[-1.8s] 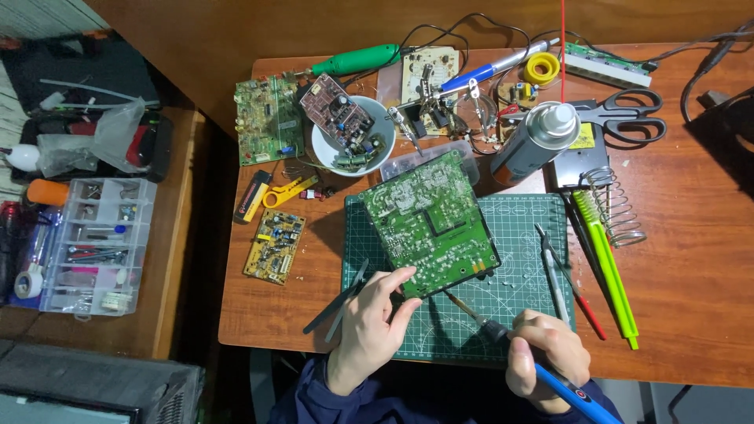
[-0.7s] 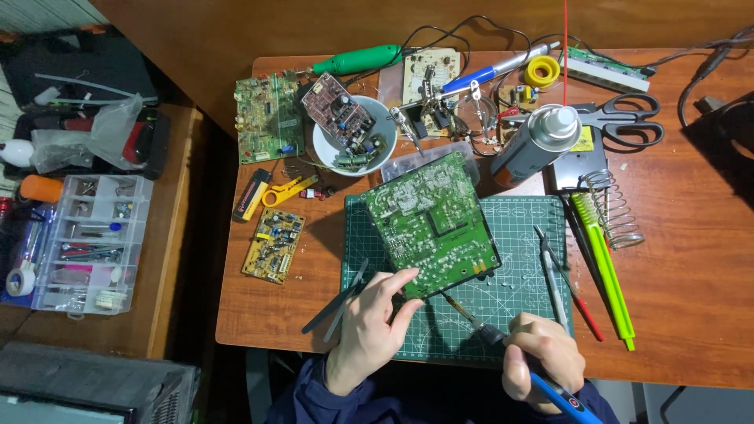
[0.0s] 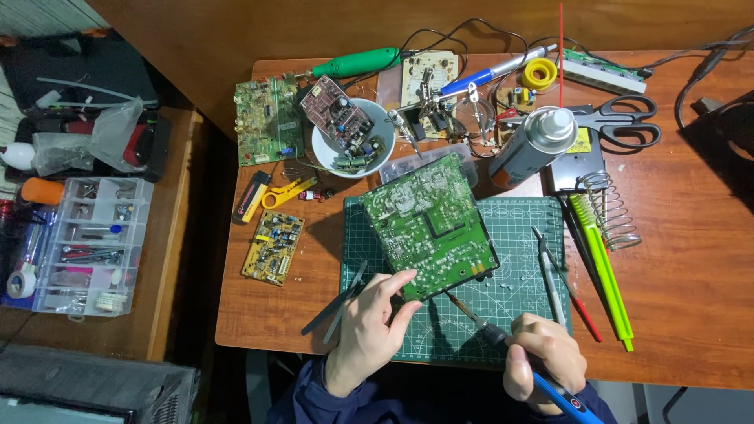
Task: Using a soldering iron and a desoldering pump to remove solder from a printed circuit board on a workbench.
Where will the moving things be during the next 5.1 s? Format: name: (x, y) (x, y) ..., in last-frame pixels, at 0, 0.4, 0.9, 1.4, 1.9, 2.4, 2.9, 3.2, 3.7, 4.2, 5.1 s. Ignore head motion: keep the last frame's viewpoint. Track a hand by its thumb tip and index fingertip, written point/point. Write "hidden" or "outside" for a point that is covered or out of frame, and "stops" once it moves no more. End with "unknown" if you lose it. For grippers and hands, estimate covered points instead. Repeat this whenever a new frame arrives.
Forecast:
blue-handled soldering iron: (529, 366) (526, 365) (539, 366) (540, 362) (545, 367) (532, 372) (530, 375) (531, 375) (536, 369) (537, 370) (543, 365)
right hand: (515, 343)/(509, 349) (511, 344)/(508, 348) (531, 347)/(525, 348) (529, 337)/(522, 338) (534, 341)/(526, 344) (517, 346)/(513, 346) (519, 349)/(512, 352) (515, 350)/(510, 349) (523, 344)/(517, 343) (521, 345)/(517, 344) (529, 337)/(521, 340)

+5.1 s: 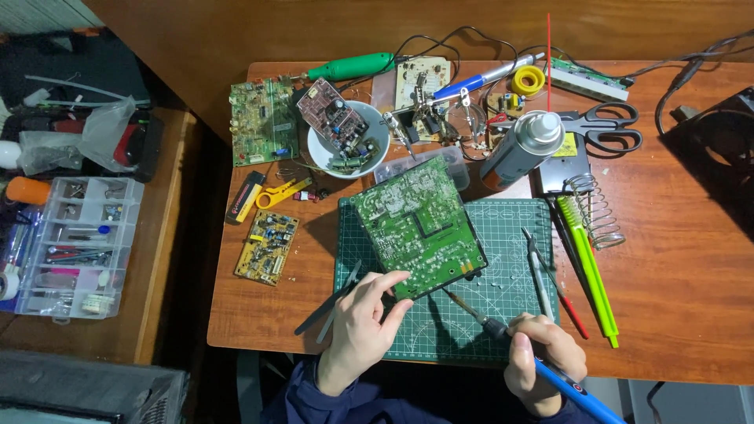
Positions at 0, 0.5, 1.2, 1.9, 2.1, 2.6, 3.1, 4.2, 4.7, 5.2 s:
blue-handled soldering iron: (533, 359) (534, 357) (534, 358) (535, 355) (536, 357) (532, 360) (519, 368) (523, 369) (530, 358) (528, 362)
right hand: (519, 332)/(512, 336) (521, 328)/(514, 335) (519, 328)/(513, 335) (523, 325)/(513, 327) (524, 324)/(516, 333) (522, 331)/(512, 336) (507, 341)/(501, 348) (513, 344)/(504, 348) (518, 333)/(506, 336) (512, 333)/(500, 335)

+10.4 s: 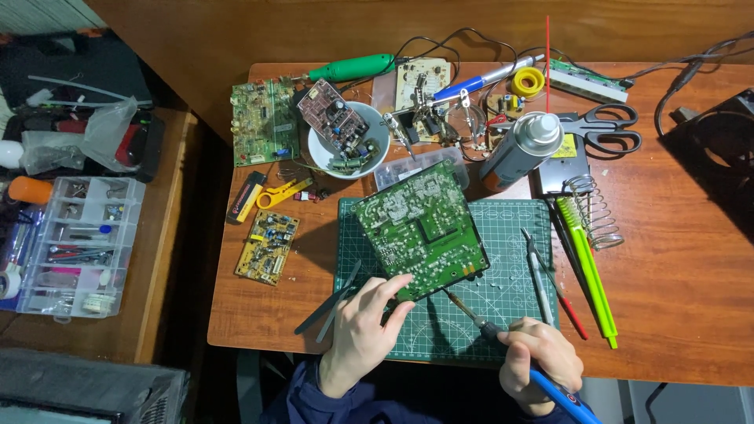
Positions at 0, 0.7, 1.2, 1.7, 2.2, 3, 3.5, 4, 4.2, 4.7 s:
blue-handled soldering iron: (527, 366) (523, 364) (529, 365) (526, 364) (529, 365) (532, 365) (534, 358) (527, 351) (545, 340) (519, 314)
left hand: (411, 301)/(407, 276) (410, 302)/(406, 275) (410, 300)/(407, 277) (411, 301)/(408, 279) (411, 302)/(408, 280) (409, 302)/(405, 276) (411, 303)/(404, 271) (376, 324)/(392, 318) (348, 306)/(340, 329) (381, 239)/(365, 207)
right hand: (519, 341)/(503, 339) (514, 337)/(500, 338) (523, 341)/(505, 337) (517, 338)/(501, 337) (521, 343)/(504, 336) (527, 346)/(511, 336) (537, 357)/(527, 335) (500, 331)/(513, 326) (514, 323)/(525, 315) (489, 303)/(503, 287)

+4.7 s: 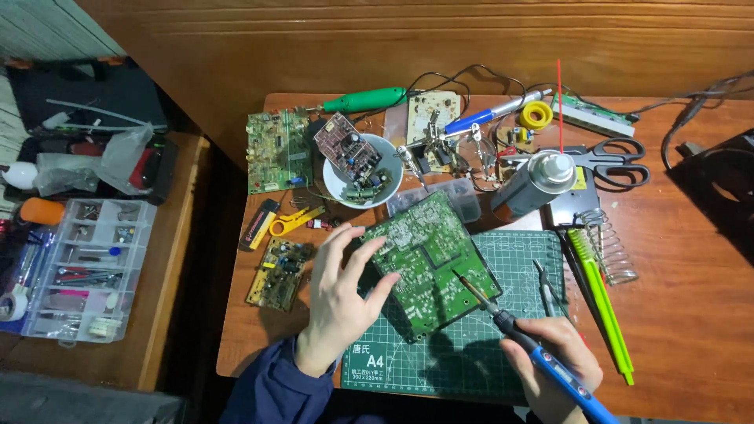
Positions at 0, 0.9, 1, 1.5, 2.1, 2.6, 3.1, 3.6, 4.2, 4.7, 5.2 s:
blue-handled soldering iron: (536, 351) (530, 387) (526, 385) (518, 383) (520, 384) (519, 383) (521, 384) (523, 384) stops
left hand: (396, 272)/(381, 240) (412, 296)/(392, 240) (411, 297)/(394, 243) (411, 296)/(395, 246) stops
right hand: (504, 339)/(519, 322) (524, 367)/(521, 373) (519, 365)/(518, 371) (505, 363)/(507, 372) (506, 363)/(508, 374) (506, 360)/(508, 371) (505, 360)/(508, 370) (505, 358)/(507, 364) stops

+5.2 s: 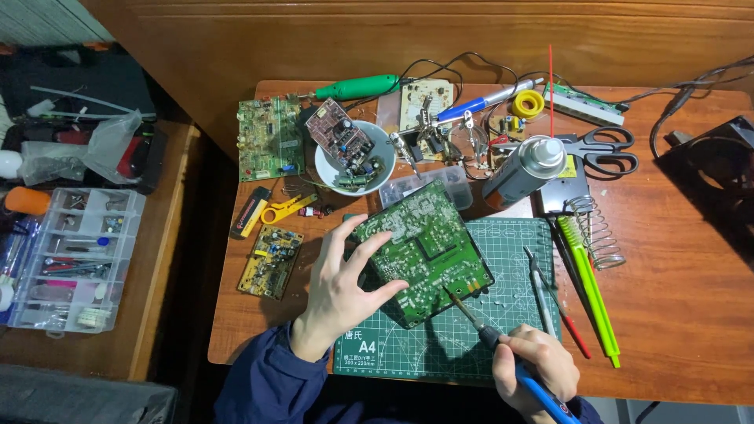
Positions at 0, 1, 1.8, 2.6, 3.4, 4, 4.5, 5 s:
blue-handled soldering iron: (516, 366) (509, 364) (514, 367) (516, 367) (520, 368) (509, 371) (506, 367) (543, 384)
right hand: (500, 341)/(501, 345) (494, 339)/(495, 343) (499, 338)/(500, 348) (496, 339)/(497, 345) (501, 343)/(501, 345) (488, 347)/(490, 347) (484, 344)/(487, 343) (527, 363)/(522, 365)

